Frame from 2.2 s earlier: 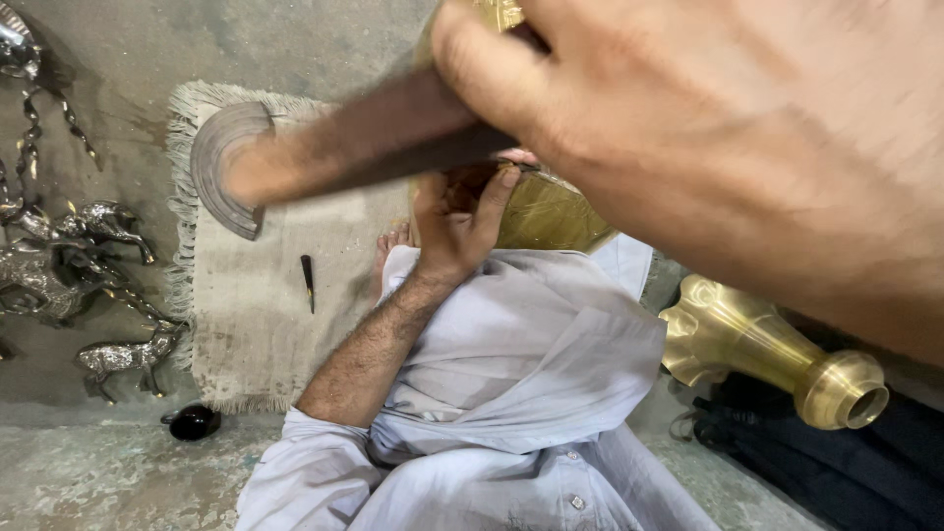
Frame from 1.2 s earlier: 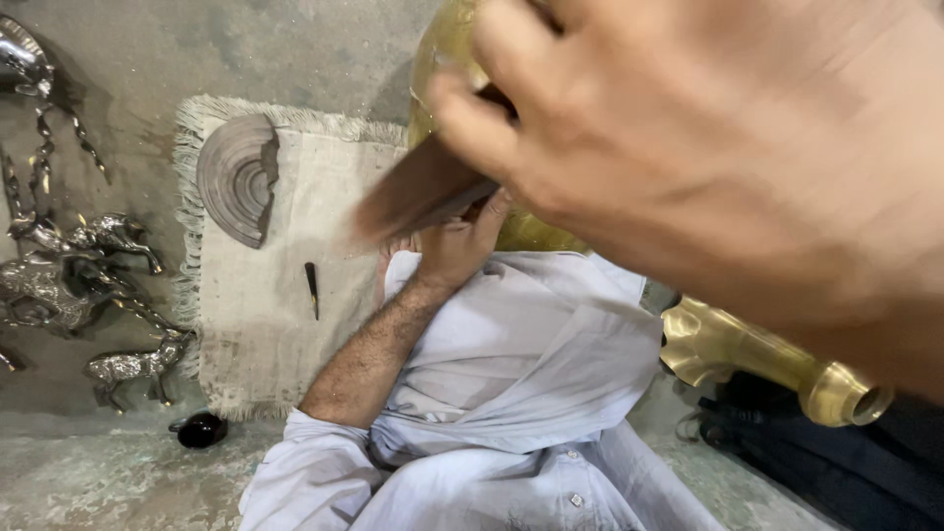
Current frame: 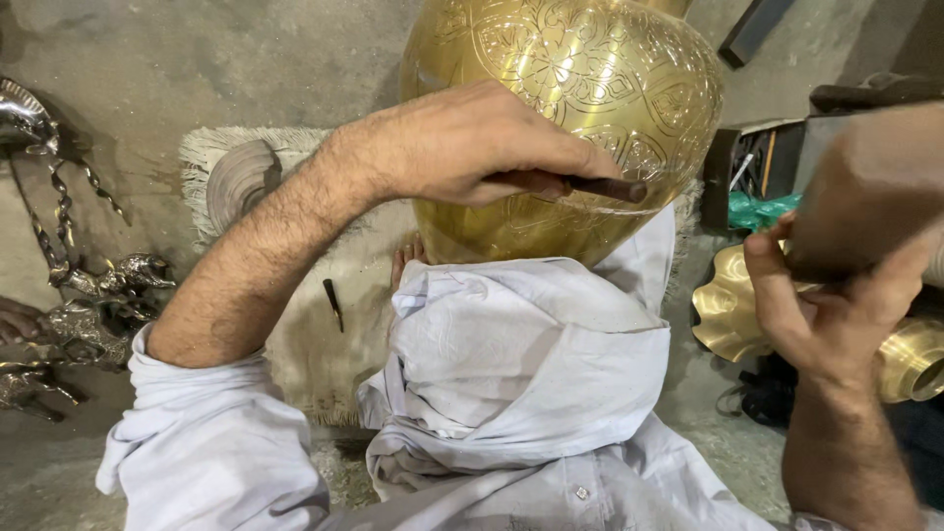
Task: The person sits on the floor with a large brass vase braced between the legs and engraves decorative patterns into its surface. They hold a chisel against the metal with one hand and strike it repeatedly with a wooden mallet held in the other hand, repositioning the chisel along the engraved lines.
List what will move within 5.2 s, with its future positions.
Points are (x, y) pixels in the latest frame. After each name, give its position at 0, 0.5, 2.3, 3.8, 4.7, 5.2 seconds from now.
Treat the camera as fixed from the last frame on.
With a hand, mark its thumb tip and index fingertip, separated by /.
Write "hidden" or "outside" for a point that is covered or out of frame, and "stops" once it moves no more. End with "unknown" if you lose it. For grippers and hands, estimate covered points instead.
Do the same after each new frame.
flat wooden mallet: (863, 199) (794, 220) (486, 9) (841, 269) (763, 274) (743, 201)
thick brown metal chisel: (590, 184) (581, 187) (479, 119) (614, 192) (616, 205) (607, 166)
left hand: (557, 197)/(626, 173) (544, 195)/(615, 171) (501, 152)/(482, 118) (575, 201)/(637, 184) (575, 209)/(626, 204) (579, 186)/(635, 160)
right hand: (761, 242)/(892, 181) (780, 220)/(853, 167) (715, 33)/(688, 1) (723, 251)/(811, 215) (701, 265)/(771, 239) (724, 252)/(800, 196)

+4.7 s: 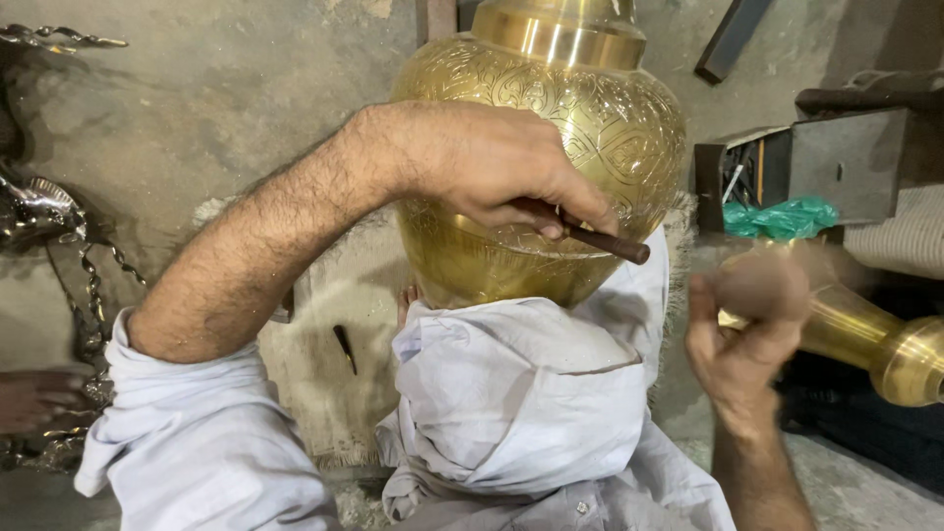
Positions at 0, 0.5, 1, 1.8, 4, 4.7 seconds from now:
flat wooden mallet: (760, 288) (730, 217) (780, 189) (690, 60) (477, 126) (485, 92)
thick brown metal chisel: (597, 239) (581, 205) (583, 190) (507, 147) (500, 177) (502, 174)
left hand: (558, 245)/(608, 236) (558, 226)/(608, 198) (548, 217)/(592, 174) (510, 194)/(500, 142) (498, 205)/(487, 183) (511, 204)/(508, 183)
right hand: (698, 281)/(762, 254) (718, 268)/(784, 209) (737, 251)/(806, 187) (778, 107)/(751, 43) (607, 65)/(502, 37) (662, 97)/(582, 34)

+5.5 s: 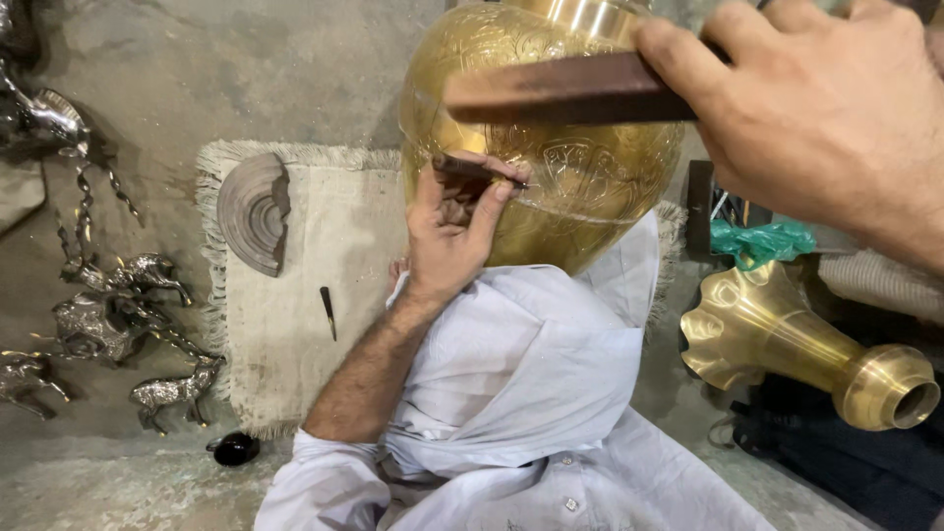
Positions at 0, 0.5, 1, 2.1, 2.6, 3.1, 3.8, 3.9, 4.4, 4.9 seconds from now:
flat wooden mallet: (605, 89) (407, 134) (442, 64) (479, 75) (458, 90) (437, 106) (417, 144) (413, 177) (475, 112) (670, 195)
thick brown metal chisel: (479, 171) (491, 174) (496, 163) (487, 154) (489, 175) (483, 173) (485, 175) (495, 178) (473, 168) (572, 171)
left hand: (501, 188)/(487, 161) (507, 189)/(491, 167) (513, 186)/(506, 168) (506, 179)/(498, 148) (513, 187)/(495, 168) (507, 187)/(496, 162) (507, 188)/(499, 174) (513, 188)/(510, 175) (486, 175)/(466, 155) (554, 194)/(606, 162)
right hand: (720, 96)/(658, 18) (591, 87)/(495, 20) (642, 96)/(565, 8) (633, 75)/outside unknown

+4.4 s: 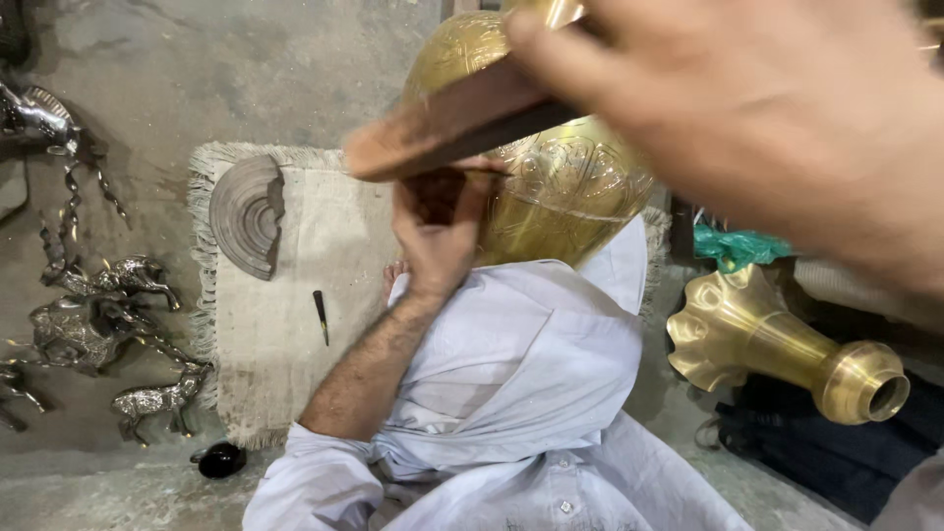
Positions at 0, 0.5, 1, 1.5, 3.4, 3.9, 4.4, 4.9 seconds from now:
flat wooden mallet: (479, 111) (658, 199) (673, 265) (782, 267) (429, 56) (419, 71) (409, 84) (559, 51)
thick brown metal chisel: (469, 171) (567, 173) (577, 232) (580, 204) (462, 170) (452, 181) (462, 164) (489, 146)
left hand: (482, 177)/(463, 158) (550, 195)/(600, 164) (546, 232)/(589, 231) (551, 215)/(595, 196) (483, 190)/(466, 176) (478, 192)/(455, 169) (482, 185)/(468, 166) (495, 172)/(496, 136)
right hand: (647, 78)/(557, 26) (649, 250)/(692, 186) (660, 286)/(725, 255) (679, 280)/(777, 261) (632, 62)/outside unknown

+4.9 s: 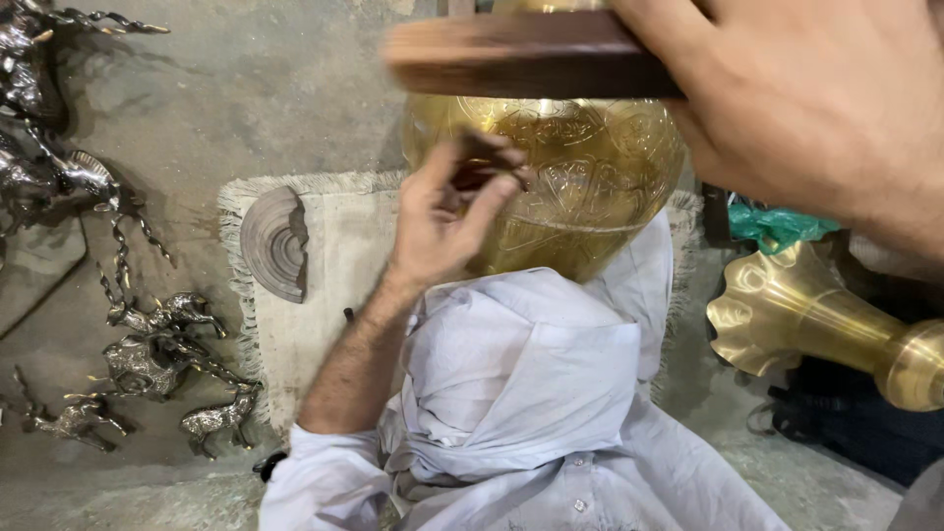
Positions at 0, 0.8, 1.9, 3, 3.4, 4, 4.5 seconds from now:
flat wooden mallet: (553, 56) (739, 169) (510, 83) (679, 192) (831, 202) (587, 183) (439, 117)
thick brown metal chisel: (494, 156) (593, 184) (482, 183) (541, 198) (554, 209) (502, 209) (469, 210)
left hand: (503, 182)/(501, 146) (561, 204)/(589, 180) (504, 202)/(485, 180) (523, 222)/(555, 182) (530, 228)/(568, 190) (487, 226)/(500, 207) (493, 219)/(476, 199)
right hand: (699, 75)/outside (766, 218)/(828, 144) (657, 67)/(585, 16) (727, 242)/(736, 157) (752, 247)/(798, 188) (751, 168)/(688, 101) (611, 136)/(516, 46)

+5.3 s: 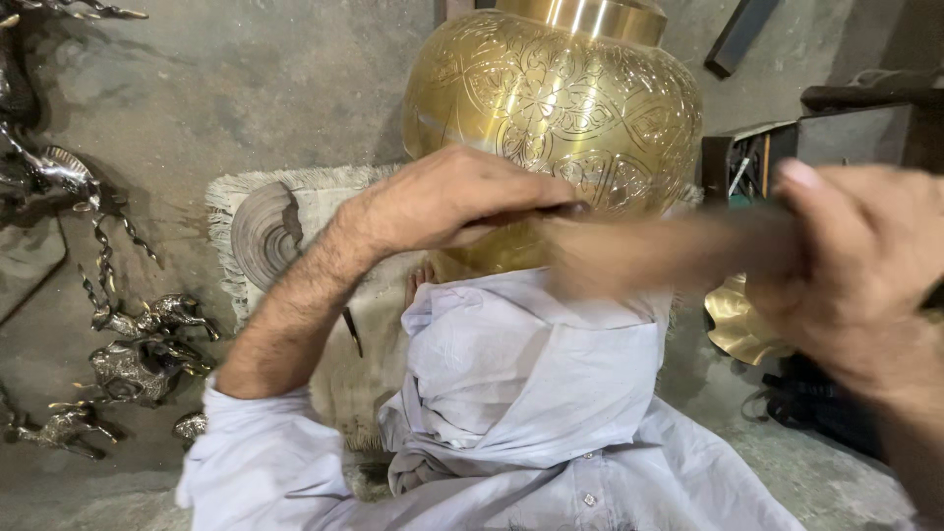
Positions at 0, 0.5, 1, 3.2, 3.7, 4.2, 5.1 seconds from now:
flat wooden mallet: (701, 248) (727, 185) (635, 122) (502, 120) (647, 155) (657, 257) (716, 192)
thick brown metal chisel: (558, 209) (538, 199) (487, 173) (490, 181) (530, 187) (530, 169) (529, 133)
left hand: (518, 217)/(560, 192) (525, 206)/(564, 185) (504, 193)/(494, 159) (495, 201)/(494, 173) (519, 208)/(541, 178) (522, 217)/(579, 218) (526, 169)/(541, 105)
right hand: (751, 225)/(774, 165) (750, 237)/(789, 161) (768, 153)/(713, 65) (674, 96)/(596, 13) (736, 197)/(760, 109) (694, 258)/(735, 232) (676, 247)/(741, 184)

